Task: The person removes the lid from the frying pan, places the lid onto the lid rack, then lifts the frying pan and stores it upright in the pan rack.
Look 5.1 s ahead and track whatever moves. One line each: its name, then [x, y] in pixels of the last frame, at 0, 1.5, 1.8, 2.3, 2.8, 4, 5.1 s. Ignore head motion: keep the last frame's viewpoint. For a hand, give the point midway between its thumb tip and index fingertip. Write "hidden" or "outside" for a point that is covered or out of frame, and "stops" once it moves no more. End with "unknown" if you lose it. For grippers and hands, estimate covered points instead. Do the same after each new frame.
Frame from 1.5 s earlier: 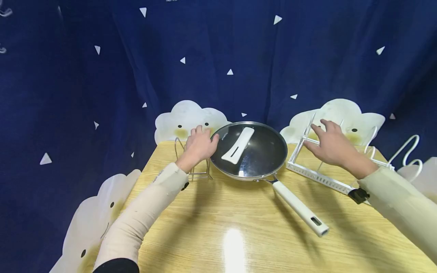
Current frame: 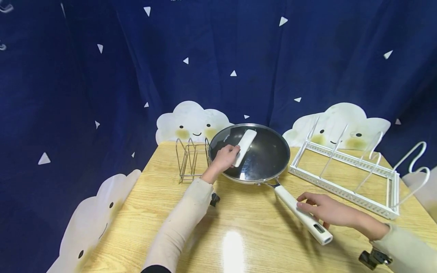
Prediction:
left hand: [240, 148] [244, 152] [244, 152] [244, 152] [246, 153] [248, 155] [247, 149]

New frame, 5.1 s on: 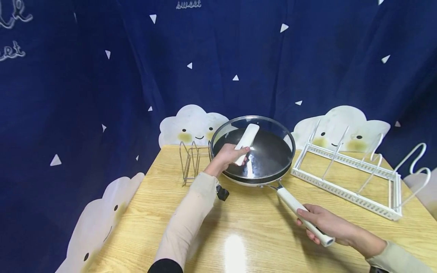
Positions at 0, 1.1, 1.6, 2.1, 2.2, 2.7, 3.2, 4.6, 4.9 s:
glass lid with white handle: [252, 147] [232, 125] [216, 122] [204, 119] [202, 117] [186, 111] [176, 110] [165, 107] [165, 108]
left hand: [250, 151] [231, 136] [218, 135] [212, 136] [211, 135] [201, 132] [194, 132] [186, 134] [185, 135]
right hand: [299, 216] [290, 177] [273, 163] [255, 157] [252, 157] [239, 162] [226, 155] [210, 161] [210, 158]

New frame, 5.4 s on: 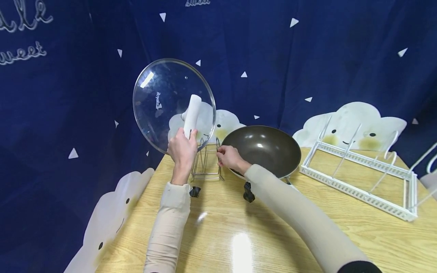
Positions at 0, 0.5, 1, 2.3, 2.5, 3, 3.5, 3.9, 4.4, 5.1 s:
glass lid with white handle: [175, 107] [180, 113] [186, 119] [192, 133] [191, 134] [190, 136] [190, 137] stops
left hand: [194, 133] [197, 136] [201, 140] [203, 149] stops

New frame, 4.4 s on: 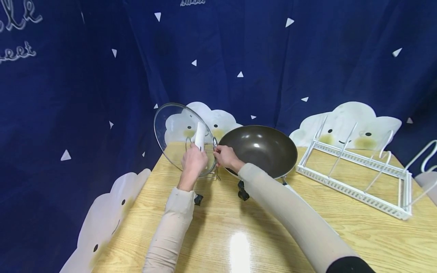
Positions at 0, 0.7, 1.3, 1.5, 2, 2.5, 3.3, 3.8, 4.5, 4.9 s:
left hand: [202, 150] [201, 150] [200, 149] [198, 146] [215, 141] [239, 153] [275, 191] [289, 197] [299, 196] [301, 191]
right hand: [216, 154] [216, 154] [216, 154] [219, 153] [240, 156] [269, 168] [300, 195] [310, 210] [308, 218] [307, 218]

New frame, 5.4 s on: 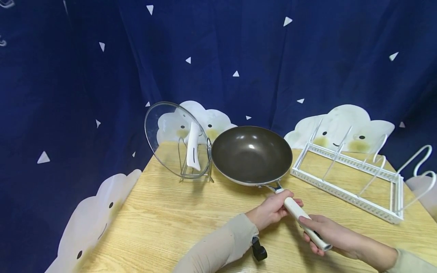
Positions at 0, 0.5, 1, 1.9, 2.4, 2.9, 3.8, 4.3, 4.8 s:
left hand: [297, 196] [294, 198] [290, 200] [285, 201] [282, 201] [279, 201] [274, 201] stops
right hand: [301, 224] [297, 226] [288, 228] [279, 228] [272, 229] [267, 228] [259, 228] [254, 225] [254, 220]

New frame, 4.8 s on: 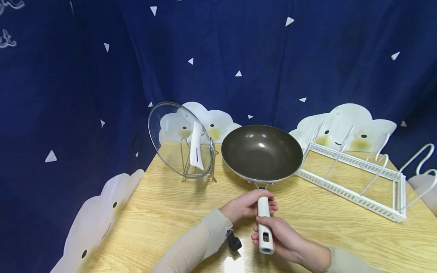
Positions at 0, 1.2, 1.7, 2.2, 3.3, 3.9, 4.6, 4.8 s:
frying pan with white handle: [262, 153] [262, 154] [262, 153] [261, 145] [259, 124] [262, 108] [280, 94] [285, 90]
left hand: [276, 198] [277, 196] [279, 196] [279, 192] [280, 181] [286, 181] [295, 181] [297, 181]
right hand: [257, 219] [260, 225] [263, 227] [264, 227] [272, 227] [271, 221] [273, 218] [274, 218]

